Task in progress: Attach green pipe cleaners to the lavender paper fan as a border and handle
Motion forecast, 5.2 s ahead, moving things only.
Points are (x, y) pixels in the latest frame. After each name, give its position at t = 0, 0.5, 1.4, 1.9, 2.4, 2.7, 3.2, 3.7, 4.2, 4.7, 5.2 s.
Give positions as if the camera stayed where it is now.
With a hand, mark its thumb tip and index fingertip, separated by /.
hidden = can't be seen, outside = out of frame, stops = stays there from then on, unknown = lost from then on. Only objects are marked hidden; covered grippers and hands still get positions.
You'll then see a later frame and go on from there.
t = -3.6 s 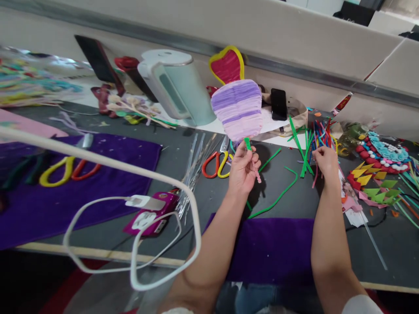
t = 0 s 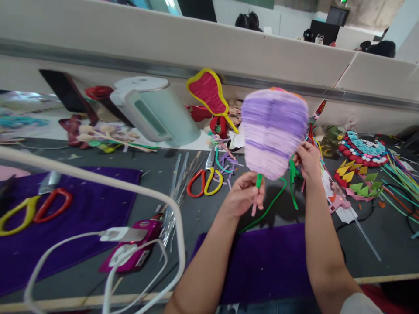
lavender striped fan: (272, 133) (240, 124) (237, 133) (228, 132) (228, 116) (242, 117) (261, 120) (248, 123) (250, 119) (215, 117) (187, 165)
green pipe cleaner: hidden hidden (296, 166) (299, 144) (260, 162) (264, 163) (270, 162) (273, 171) (273, 172) (275, 163) (274, 166)
green pipe cleaner: (293, 185) (262, 201) (256, 202) stops
left hand: (258, 191)/(260, 177) (245, 178)/(243, 164) (254, 171)/(248, 161) (254, 172)/(245, 159) (245, 169)/(241, 159) (253, 172)/(250, 157) (258, 173)/(257, 171) (240, 166)/(244, 166) (247, 168)/(246, 165) (243, 168)/(240, 164) (243, 167)/(242, 165)
right hand: (289, 145)/(288, 147) (264, 168)/(270, 168) (302, 164)/(300, 165) (302, 143)/(297, 139) (262, 163)/(256, 164) (252, 164)/(251, 164) (257, 162)/(260, 165) (264, 171)/(266, 179) (261, 171)/(257, 174) (264, 164)/(262, 167) (260, 167)/(260, 171)

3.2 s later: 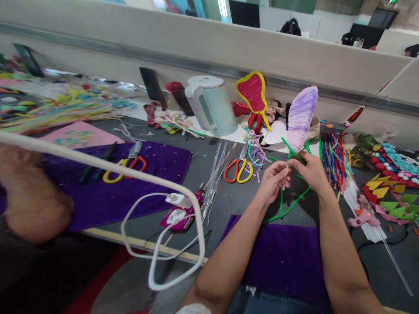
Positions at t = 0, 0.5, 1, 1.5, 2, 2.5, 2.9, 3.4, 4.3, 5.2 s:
lavender striped fan: (301, 120) (288, 122) (291, 119) (263, 114) (235, 152) (308, 191) (285, 225) (302, 244) (301, 247) (296, 243)
green pipe cleaner: (302, 161) (304, 170) (304, 171) (308, 163) (306, 166) (353, 156) (327, 157) (307, 168) (310, 167) (307, 200)
left hand: (291, 169)/(288, 168) (275, 160)/(277, 161) (282, 163)/(280, 160) (279, 162)/(275, 158) (279, 161)/(276, 160) (246, 217)/(273, 217) (285, 174)/(289, 177) (300, 186)/(296, 188) stops
right hand: (291, 159)/(292, 162) (295, 169)/(295, 177) (292, 168)/(287, 171) (297, 162)/(294, 165) (293, 164)/(292, 168) (339, 144)/(336, 154) (313, 150)/(313, 163) (294, 167)/(295, 171) (297, 171)/(297, 172) (304, 196)/(294, 196)

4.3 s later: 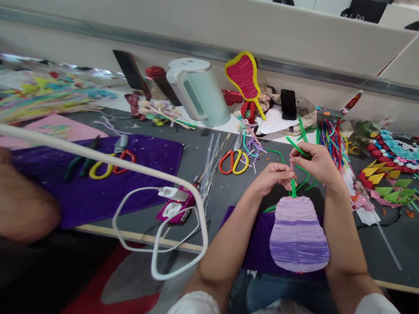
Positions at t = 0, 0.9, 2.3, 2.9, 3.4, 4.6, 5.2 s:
lavender striped fan: (298, 234) (293, 230) (282, 229) (288, 241) (299, 233) (278, 229) (278, 231)
green pipe cleaner: (306, 156) (303, 189) (306, 191) (325, 167) (314, 177) (322, 171) (314, 166)
left hand: (296, 175)/(295, 179) (294, 174)/(293, 178) (296, 169)/(297, 174) (305, 176)/(301, 185) (299, 170)/(299, 183) (303, 183)/(304, 157) (305, 183)/(304, 154)
right hand: (292, 160)/(292, 161) (300, 185)/(290, 186) (300, 182)/(294, 180) (308, 164)/(309, 165) (301, 173)/(296, 173) (305, 170)/(301, 169) (294, 168)/(297, 173)

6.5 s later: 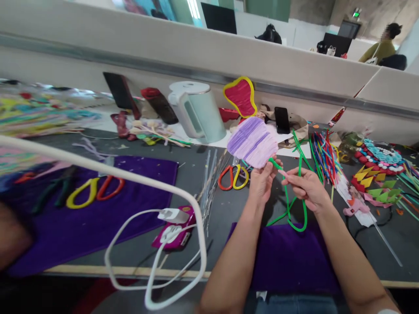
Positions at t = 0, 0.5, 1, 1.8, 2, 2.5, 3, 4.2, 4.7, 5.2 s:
lavender striped fan: (253, 144) (256, 147) (260, 146) (274, 147) (278, 142) (273, 139) (271, 137) (270, 152) (272, 151) (276, 151)
green pipe cleaner: (303, 196) (379, 186) (306, 193) (303, 188) (303, 186) (300, 187) (299, 187) (299, 187) (298, 189) (295, 193)
left hand: (273, 163)/(274, 159) (280, 166)/(277, 167) (286, 170)/(284, 171) (288, 173)/(288, 172) (292, 175)/(292, 170) (291, 175)/(288, 172) (290, 175)/(289, 167) (286, 170)/(284, 167) (287, 172)/(285, 168) (288, 173)/(286, 171)
right hand: (288, 176)/(288, 176) (337, 172)/(330, 175) (291, 184)/(290, 187) (288, 189)/(289, 197) (289, 186)/(289, 196) (287, 188)/(286, 192) (285, 187)/(287, 192) (292, 187)/(285, 184) (292, 190)/(284, 188) (292, 191)/(283, 190)

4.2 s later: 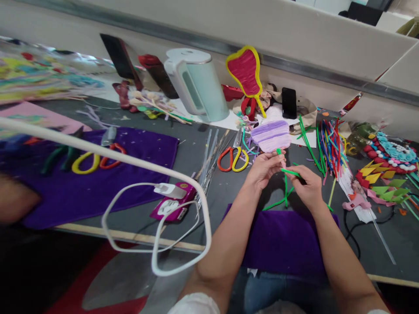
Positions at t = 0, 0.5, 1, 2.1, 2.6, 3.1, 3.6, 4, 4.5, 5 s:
lavender striped fan: (271, 136) (273, 135) (278, 135) (266, 121) (268, 123) (265, 119) (273, 122) (270, 125) stops
left hand: (287, 157)/(286, 154) (288, 159)/(286, 155) (289, 161)/(287, 158) (292, 164)/(291, 155) (290, 168)/(287, 161) (288, 165)/(285, 160) (291, 167)/(289, 163) (288, 168)/(286, 165) (288, 169)/(285, 165) (287, 161)/(287, 165)
right hand: (291, 175)/(284, 172) (291, 178)/(282, 176) (291, 180)/(281, 178) (291, 172)/(287, 177) (289, 174)/(285, 180) (293, 170)/(285, 173) (283, 178)/(284, 184) (283, 179)/(280, 184) (285, 180)/(281, 184) (283, 175)/(281, 184)

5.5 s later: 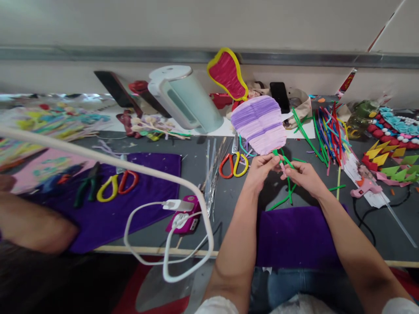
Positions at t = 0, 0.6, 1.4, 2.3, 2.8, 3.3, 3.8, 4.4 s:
lavender striped fan: (259, 125) (261, 122) (277, 118) (295, 127) (307, 128) (309, 125) (274, 123) (244, 123)
green pipe cleaner: (298, 173) (298, 172) (299, 174) (307, 165) (311, 162) (311, 164) (303, 170) (303, 171)
left hand: (283, 158)/(284, 161) (284, 158)/(285, 161) (290, 166)/(289, 156) (300, 170)/(298, 169) (297, 165)/(299, 168) (299, 168)/(300, 167) (289, 163)/(283, 162) (279, 155)/(273, 154)
right hand: (284, 170)/(282, 175) (285, 167)/(282, 173) (283, 172)/(284, 174) (294, 161)/(294, 159) (300, 156)/(304, 158) (298, 158)/(300, 158) (289, 166)/(287, 167) (291, 166)/(292, 168)

